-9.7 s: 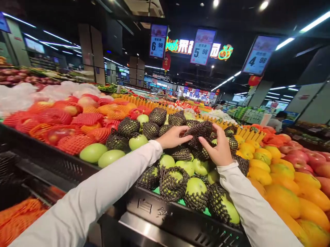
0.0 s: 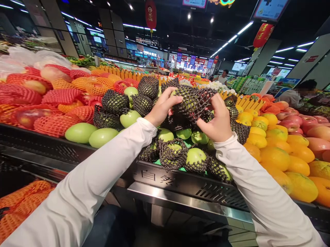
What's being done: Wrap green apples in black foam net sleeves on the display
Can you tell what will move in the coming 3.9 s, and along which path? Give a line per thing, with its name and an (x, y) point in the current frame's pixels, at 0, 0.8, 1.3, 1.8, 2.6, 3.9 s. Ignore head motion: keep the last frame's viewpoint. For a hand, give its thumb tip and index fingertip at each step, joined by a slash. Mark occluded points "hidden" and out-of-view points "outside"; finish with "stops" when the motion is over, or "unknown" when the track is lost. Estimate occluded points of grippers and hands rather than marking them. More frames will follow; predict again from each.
black foam net sleeve: (195, 102) (200, 103) (199, 99) (195, 107) (193, 110) (189, 100)
green apple: (187, 102) (192, 103) (194, 100) (191, 109) (192, 110) (189, 101)
right hand: (196, 115)/(197, 104) (192, 117)/(205, 98) (194, 115)/(206, 96) (189, 123)/(203, 98) (183, 126)/(192, 93) (218, 107)/(225, 101)

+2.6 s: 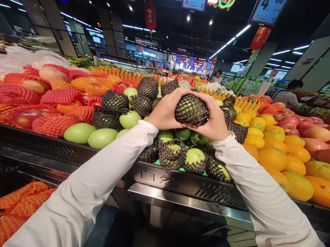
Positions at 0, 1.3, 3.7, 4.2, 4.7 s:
black foam net sleeve: (192, 110) (189, 101) stops
green apple: (191, 110) (188, 102) stops
left hand: (195, 126)/(196, 95) (190, 116)/(188, 106) outside outside outside
right hand: (182, 126)/(191, 94) (216, 108)/(223, 102) unknown

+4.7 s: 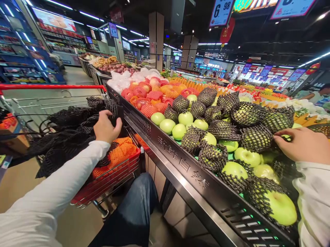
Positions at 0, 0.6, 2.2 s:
black foam net sleeve: (112, 111) (287, 107) (260, 113)
left hand: (120, 121)/(113, 115) (259, 119)/(275, 116) (249, 102)/(243, 103)
right hand: (273, 135)/(277, 137) (263, 122)/(294, 98) (273, 124)/(283, 123)

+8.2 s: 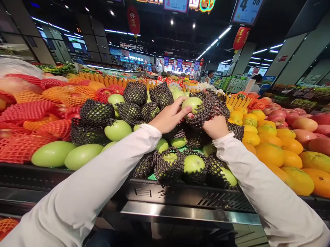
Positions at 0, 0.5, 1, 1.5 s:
black foam net sleeve: hidden (202, 110) (190, 102) (184, 103)
green apple: (193, 108) (191, 113) (185, 102) (183, 100)
left hand: (193, 108)/(192, 102) (200, 127)/(194, 104) (182, 99)/(173, 95) (172, 89)/(175, 97)

